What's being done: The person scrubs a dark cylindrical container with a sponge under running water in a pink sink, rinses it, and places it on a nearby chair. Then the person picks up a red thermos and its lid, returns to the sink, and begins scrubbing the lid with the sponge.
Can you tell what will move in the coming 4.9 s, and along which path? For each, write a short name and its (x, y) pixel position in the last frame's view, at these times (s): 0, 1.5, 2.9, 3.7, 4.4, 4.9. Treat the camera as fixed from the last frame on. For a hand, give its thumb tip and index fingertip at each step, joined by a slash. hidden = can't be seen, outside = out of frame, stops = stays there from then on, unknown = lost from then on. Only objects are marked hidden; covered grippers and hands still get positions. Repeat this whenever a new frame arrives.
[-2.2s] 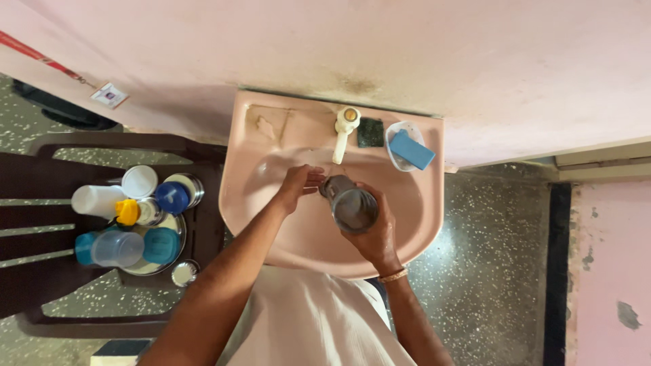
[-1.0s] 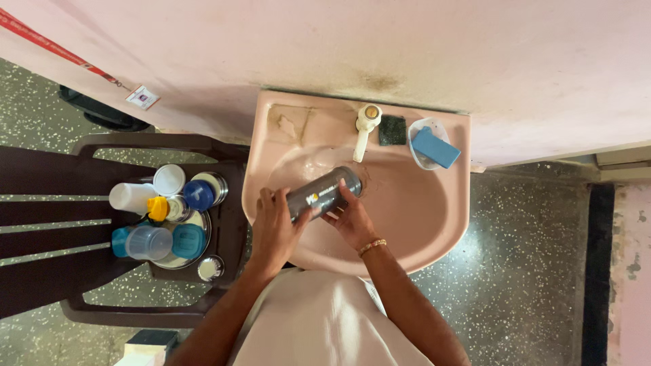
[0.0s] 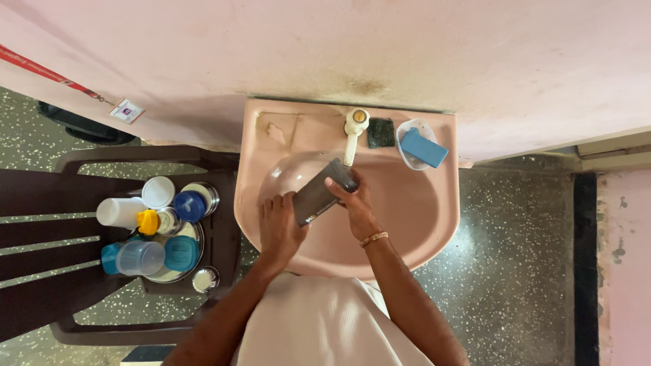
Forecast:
dark grey cylindrical container: (322, 193) (328, 183) (327, 180) (322, 190) (358, 201) (338, 203)
left hand: (309, 226)/(294, 195) (325, 211)/(311, 176) (335, 206)/(312, 174) (333, 208)/(320, 173) (329, 209)/(322, 180) (320, 230)/(320, 189)
right hand: (330, 183)/(347, 170) (330, 186)/(338, 163) (323, 183)/(337, 159) (329, 187)/(337, 163) (354, 217)/(368, 176) (356, 205)/(367, 184)

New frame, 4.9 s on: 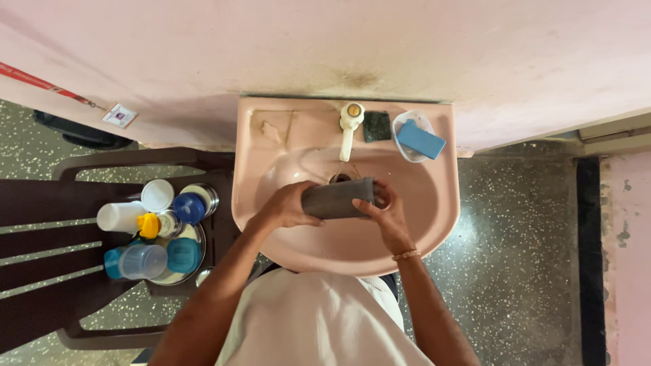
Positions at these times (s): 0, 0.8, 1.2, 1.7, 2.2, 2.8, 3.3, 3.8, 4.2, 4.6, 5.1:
dark grey cylindrical container: (337, 199) (320, 193) (321, 187) (326, 184) (325, 182) (328, 184) (326, 183) (328, 182) (320, 193) (325, 189) (322, 195)
left hand: (320, 227)/(318, 186) (317, 223)/(289, 202) (315, 223)/(297, 188) (328, 217)/(305, 181) (328, 213)/(308, 174) (334, 213)/(309, 177) (331, 217)/(304, 185) (329, 215)/(305, 183) (330, 213)/(311, 192) (330, 216)/(310, 182) (330, 220)/(303, 189)
right hand: (355, 201)/(366, 179) (340, 176)/(347, 175) (336, 180)/(344, 159) (326, 178)/(340, 164) (325, 175)/(342, 164) (328, 174)/(340, 160) (330, 177)/(341, 163) (332, 178)/(345, 162) (340, 182)/(341, 161) (342, 180)/(344, 156) (333, 178)/(338, 159)

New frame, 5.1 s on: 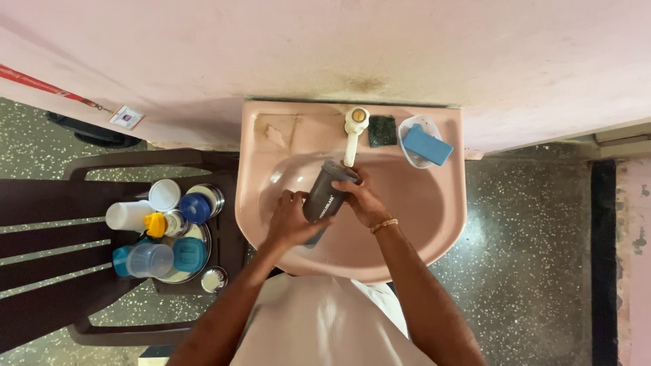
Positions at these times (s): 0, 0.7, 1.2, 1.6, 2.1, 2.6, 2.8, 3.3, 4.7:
dark grey cylindrical container: (325, 199) (305, 212) (299, 209) (299, 206) (291, 204) (295, 207) (304, 206) (332, 194) (335, 212)
left hand: (333, 225)/(306, 194) (296, 245)/(278, 202) (291, 240)/(271, 201) (289, 238)/(272, 195) (281, 233)/(263, 192) (290, 233)/(271, 196) (305, 232)/(280, 209) (337, 220)/(314, 200) (315, 181)/(324, 186)
right hand: (336, 183)/(342, 163) (340, 173)/(333, 183) (343, 168)/(345, 171) (357, 183)/(360, 187) (382, 199)/(392, 207) (377, 212)/(381, 210) (361, 223)/(357, 222) (355, 180)/(342, 166) (340, 190)/(353, 171)

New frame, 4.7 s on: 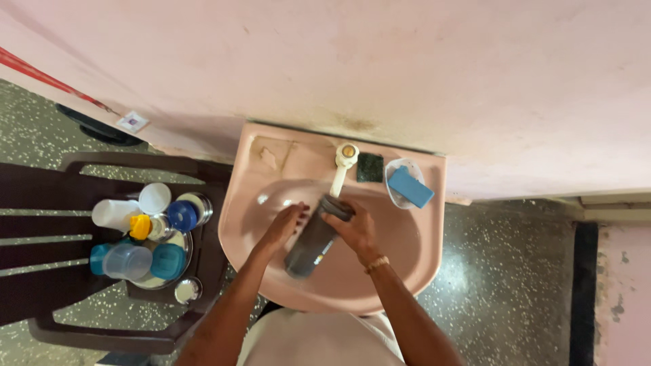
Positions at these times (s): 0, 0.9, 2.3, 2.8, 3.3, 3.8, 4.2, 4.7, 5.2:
dark grey cylindrical container: (316, 238) (263, 231) (265, 232) (266, 249) (275, 257) (287, 233) (314, 203) (343, 204) (192, 262)
left hand: (303, 204)/(311, 210) (257, 253)/(240, 218) (265, 247)/(240, 232) (262, 259)/(240, 263) (268, 277)/(245, 273) (282, 270)/(254, 235) (305, 246)/(293, 168) (264, 300)/(208, 246) outside/(125, 351)
right hand: (324, 217)/(339, 201) (387, 242)/(383, 233) (335, 191)/(329, 193) (334, 266)/(325, 265) (350, 163)/(343, 147) (319, 225)/(299, 201) (304, 263)/(293, 174) (319, 252)/(330, 223) (161, 314)/(139, 288)

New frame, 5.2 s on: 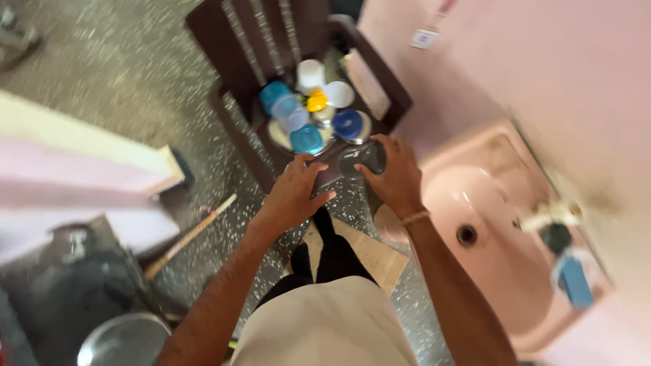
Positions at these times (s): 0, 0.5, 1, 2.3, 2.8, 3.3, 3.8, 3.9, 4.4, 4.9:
dark grey cylindrical container: (361, 160) (345, 158) (353, 159) (339, 139) (345, 121) (325, 20) (325, 20) (325, 20) (325, 20) (307, 46)
left hand: (332, 197)/(324, 166) (281, 252)/(269, 243) (283, 217)/(272, 212) (169, 126)/(167, 120) outside/(123, 1) outside outside outside outside (296, 44)/(310, 54)
right hand: (357, 170)/(375, 140) (335, 156)/(338, 131) (335, 151)/(356, 133) (305, 115)/(335, 103) (327, 105)/(346, 92) (322, 105)/(343, 104) (334, 73)/(342, 74) (317, 73)/(327, 72) outside/(254, 1) (309, 136)/(311, 138)

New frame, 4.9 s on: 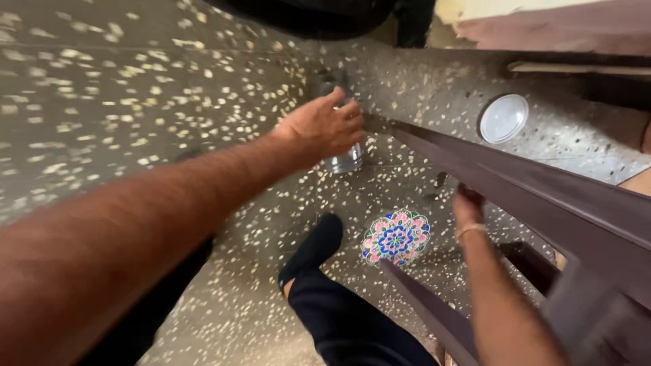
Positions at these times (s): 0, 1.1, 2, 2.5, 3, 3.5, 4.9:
dark grey cylindrical container: (341, 132) outside hidden outside outside outside hidden
round white plastic lid: (505, 119) (329, 302) outside outside outside outside hidden
left hand: (317, 154)/(363, 134) outside unknown
right hand: (461, 183)/(463, 180) (328, 308)/(331, 308) outside unknown

